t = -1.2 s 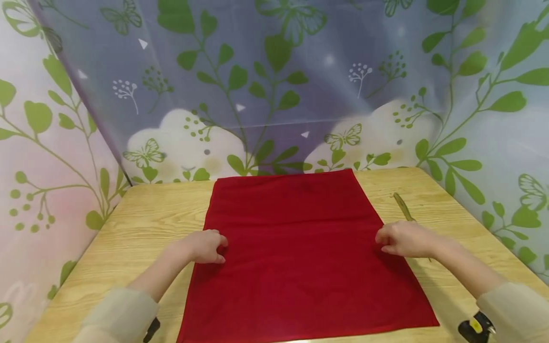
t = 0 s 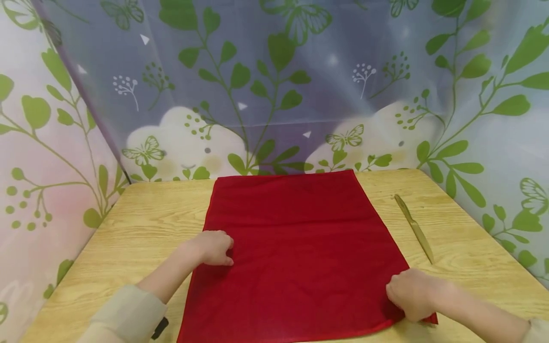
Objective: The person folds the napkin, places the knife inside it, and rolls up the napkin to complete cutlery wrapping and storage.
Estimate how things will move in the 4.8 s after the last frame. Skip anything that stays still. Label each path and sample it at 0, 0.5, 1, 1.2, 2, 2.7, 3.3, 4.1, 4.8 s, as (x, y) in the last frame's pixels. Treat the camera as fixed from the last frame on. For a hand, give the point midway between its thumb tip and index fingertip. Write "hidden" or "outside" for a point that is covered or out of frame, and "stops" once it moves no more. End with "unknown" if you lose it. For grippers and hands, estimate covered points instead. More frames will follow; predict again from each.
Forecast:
red cloth napkin: (295, 246) (291, 243) (288, 243) (286, 243) (273, 246) (275, 244) (265, 235) (257, 221) (253, 217)
left hand: (231, 256) (230, 256) (230, 253) (233, 252) (279, 217) (290, 196) (259, 175) (229, 165) (224, 159)
right hand: (400, 298) (385, 258) (382, 229) (367, 221) (317, 200) (307, 196) (309, 202) (302, 233) (292, 236)

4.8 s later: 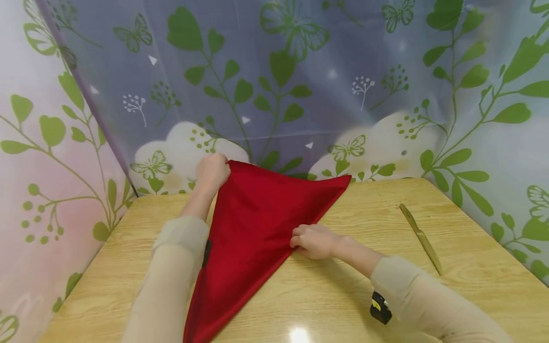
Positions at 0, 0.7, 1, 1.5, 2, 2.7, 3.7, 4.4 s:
red cloth napkin: (257, 227) (258, 226) (257, 225) (258, 226) (257, 232) (258, 227) (263, 226) (275, 229)
left hand: (228, 170) (227, 171) (225, 176) (225, 185) (226, 214) (278, 258) (271, 260) (266, 270)
right hand: (296, 245) (292, 248) (291, 249) (290, 250) (294, 244) (297, 236) (315, 224) (329, 240)

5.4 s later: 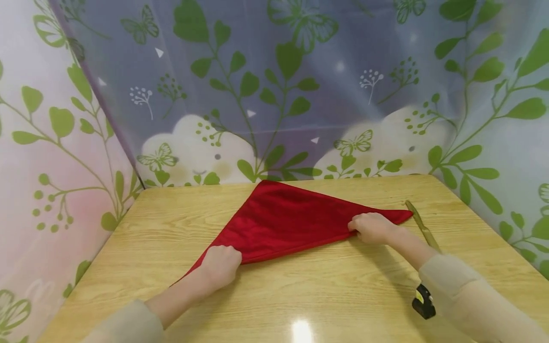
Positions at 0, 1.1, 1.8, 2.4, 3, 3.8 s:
red cloth napkin: (283, 225) (291, 232) (292, 235) stops
left hand: (234, 261) (214, 266) (184, 269) (182, 268) (173, 269) (208, 273)
right hand: (355, 230) (368, 258) (395, 252) (411, 251) (416, 251) (415, 223)

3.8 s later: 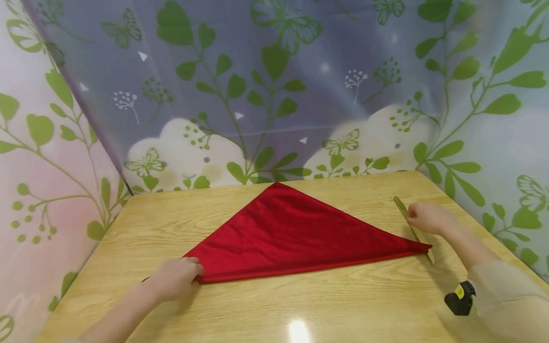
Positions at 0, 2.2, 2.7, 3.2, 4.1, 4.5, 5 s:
gold table knife: (412, 227) (409, 222) (409, 221) (375, 213) (310, 249) (301, 261) (300, 262)
right hand: (403, 219) (408, 225) (407, 222) (376, 217) (314, 246) (302, 258) (303, 260)

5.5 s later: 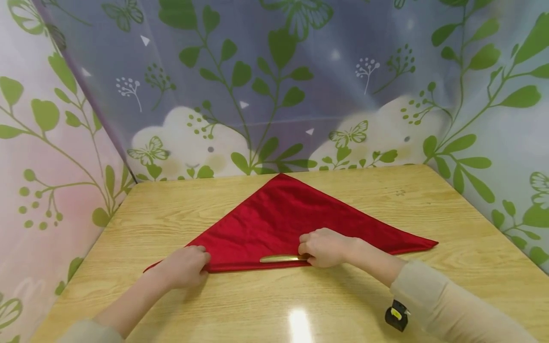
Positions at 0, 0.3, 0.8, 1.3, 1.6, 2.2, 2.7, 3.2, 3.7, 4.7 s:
left hand: (207, 266) (207, 268) (208, 269) (206, 270) (205, 267) (176, 263) (165, 261) (165, 263) (163, 264) (197, 202)
right hand: (306, 256) (304, 257) (299, 258) (296, 258) (311, 251) (320, 255) (320, 255) (320, 256) (321, 256) (324, 252)

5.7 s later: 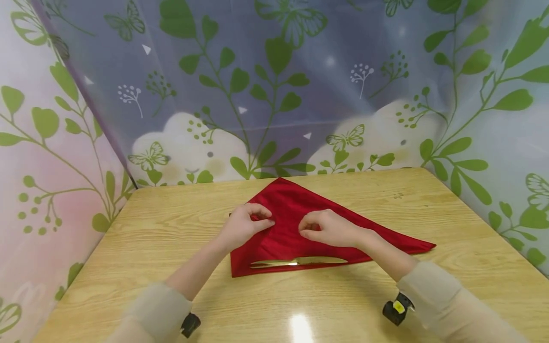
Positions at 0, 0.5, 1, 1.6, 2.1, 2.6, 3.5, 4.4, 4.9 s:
red cloth napkin: (292, 231) (296, 238) (296, 239) (300, 228) stops
left hand: (273, 219) (285, 232) (285, 231) (259, 257) (260, 262) (264, 264) stops
right hand: (300, 232) (291, 223) (295, 227) (315, 220) (336, 234) (341, 251) (342, 255) (348, 245) (375, 228)

